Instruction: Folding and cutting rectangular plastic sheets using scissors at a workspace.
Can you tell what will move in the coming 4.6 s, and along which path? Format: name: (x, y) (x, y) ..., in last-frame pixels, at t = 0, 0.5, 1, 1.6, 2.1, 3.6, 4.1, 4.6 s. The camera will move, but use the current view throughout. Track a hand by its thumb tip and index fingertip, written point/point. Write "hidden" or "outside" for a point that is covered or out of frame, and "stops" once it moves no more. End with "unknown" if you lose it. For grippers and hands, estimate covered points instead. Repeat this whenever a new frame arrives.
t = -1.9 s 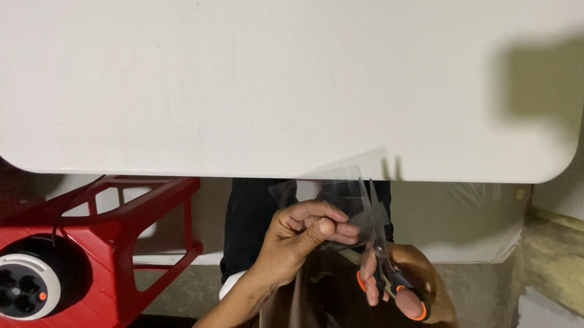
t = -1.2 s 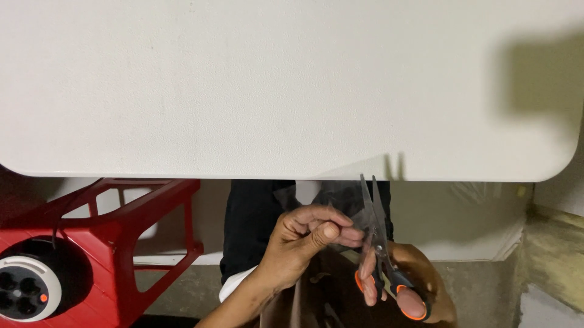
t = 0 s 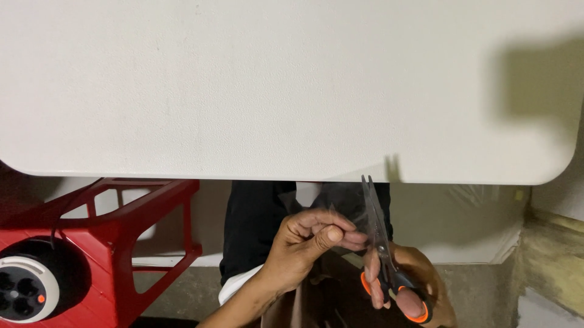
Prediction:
black and orange scissors: (381, 251) (382, 246) (383, 246) (515, 95) (501, 83) hidden hidden hidden
clear plastic sheet: (333, 223) (333, 222) (331, 222) (299, 152) (304, 102) hidden hidden hidden
left hand: (340, 232)/(353, 228) (341, 231)/(354, 228) (337, 228)/(350, 226) (299, 174)/(317, 163) (308, 81)/(325, 74) (172, 52)/(155, 13) (177, 54)/(161, 15) (182, 72)/(169, 36)
right hand: (407, 300)/(370, 279) (412, 304)/(369, 278) (415, 301)/(373, 276) (489, 128)/(520, 105) (510, 84)/(515, 51) unknown

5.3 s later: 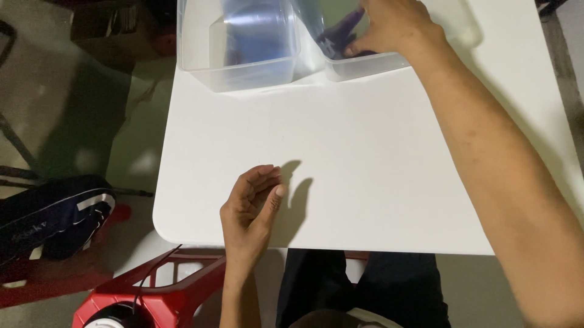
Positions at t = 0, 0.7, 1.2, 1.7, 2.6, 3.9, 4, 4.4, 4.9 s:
clear plastic sheet: (351, 23) (357, 24) (365, 154) (379, 216) (393, 208) (384, 193) stops
left hand: (281, 189)/(273, 170) (283, 190)/(275, 170) (297, 205)/(242, 159) (336, 253)/(334, 243) (331, 221)/(315, 198) (323, 226)/(317, 207) stops
right hand: (351, 58)/(362, 31) (381, 31)/(375, 29) (465, 178)/(417, 186) (493, 252)/(473, 239) (476, 207)/(490, 193) (376, 281)/(364, 218) stops

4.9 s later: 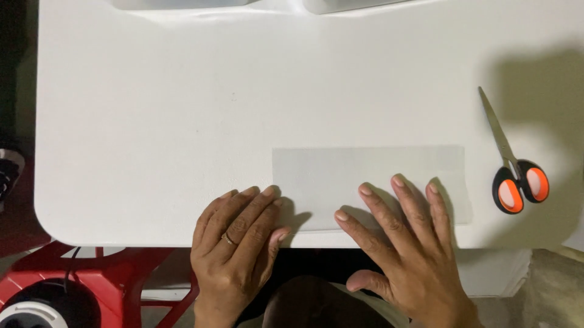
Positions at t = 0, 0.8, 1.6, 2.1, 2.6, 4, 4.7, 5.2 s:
clear plastic sheet: (370, 187) (376, 189) (381, 191) (379, 192) stops
left hand: (285, 226)/(279, 205) (291, 224)/(284, 204) (357, 271)/(348, 240) (346, 260)/(338, 236) (327, 255)/(317, 238) (329, 252)/(329, 231) (333, 249)/(328, 231) (332, 247)/(329, 231)
right hand: (344, 293)/(339, 213) (347, 296)/(347, 215) (349, 302)/(349, 216) (344, 307)/(344, 217) (343, 304)/(342, 214) (356, 312)/(341, 230) (452, 296)/(436, 228) (473, 292)/(469, 230)

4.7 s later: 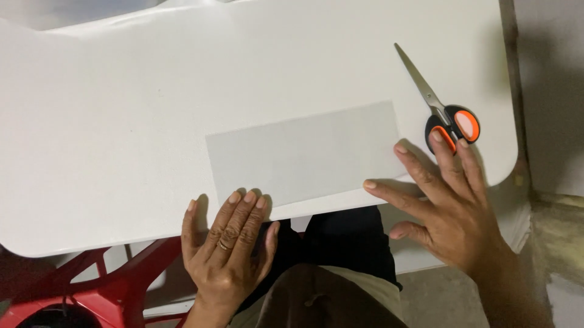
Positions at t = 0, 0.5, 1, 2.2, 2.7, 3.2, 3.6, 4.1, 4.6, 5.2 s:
clear plastic sheet: (306, 159) (307, 160) (309, 191) (289, 145) (289, 150) (293, 152) (302, 155) (310, 175) (343, 191) (336, 184)
left hand: (276, 220)/(266, 203) (277, 218)/(268, 202) (286, 253)/(286, 253) (311, 229)/(298, 207) (315, 129)/(342, 103) (336, 123)/(355, 90) (339, 123)/(353, 88) (323, 159)/(318, 103) (320, 265)/(329, 242) (315, 259)/(327, 249)
right hand: (390, 242)/(369, 183) (411, 236)/(403, 179) (309, 238)/(305, 235) (384, 115)/(357, 89) (373, 130)/(351, 111) (351, 172)/(314, 170) (344, 232)/(319, 228) (343, 230)/(334, 232) (384, 252)/(373, 257) (379, 249)/(371, 247)

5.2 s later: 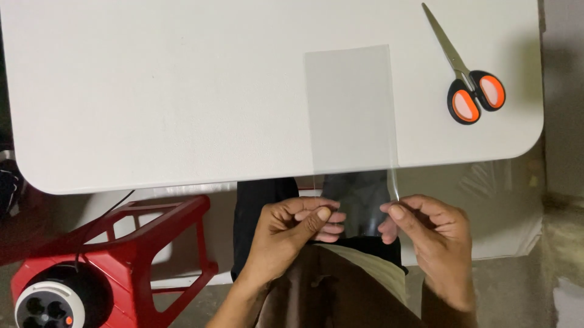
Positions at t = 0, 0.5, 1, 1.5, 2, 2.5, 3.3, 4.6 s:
clear plastic sheet: (352, 141) (349, 143) (330, 143) (317, 114) (306, 88) (302, 91) (301, 88) (313, 81)
left hand: (327, 212)/(339, 206) (327, 217)/(331, 207) (338, 217)/(345, 197) (296, 186)/(266, 148) (328, 79)/(335, 34) (310, 76)/(336, 35) (310, 76)/(334, 34) (328, 40)/(345, 10)
right hand: (392, 208)/(383, 208) (388, 207)/(380, 210) (373, 213)/(367, 222) (361, 172)/(370, 150) (352, 143)/(360, 137) (381, 75)/(329, 66) (395, 153)/(361, 139) (391, 153)/(364, 138)

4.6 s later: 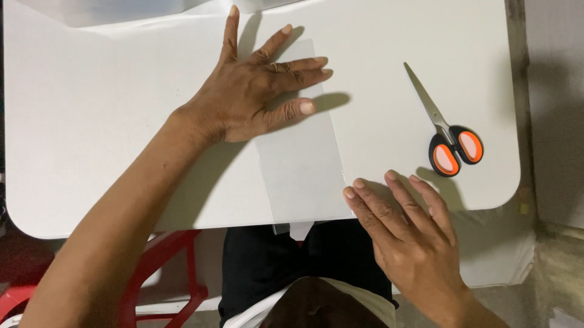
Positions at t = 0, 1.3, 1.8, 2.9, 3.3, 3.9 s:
black and orange scissors: (442, 127) (442, 127) (442, 127) (442, 125) (517, 174) (369, 322)
clear plastic sheet: (299, 135) (302, 137) (310, 150) (280, 210) (229, 213) (220, 203)
left hand: (312, 105)/(330, 69) (320, 124)/(330, 59) (303, 144)/(300, 58) (299, 257)/(310, 237) (256, 253)/(266, 231) (264, 251)/(266, 227)
right hand: (374, 204)/(347, 190) (378, 220)/(348, 205) (351, 223)/(344, 228) (449, 157)/(454, 135) (508, 178)/(499, 179) outside

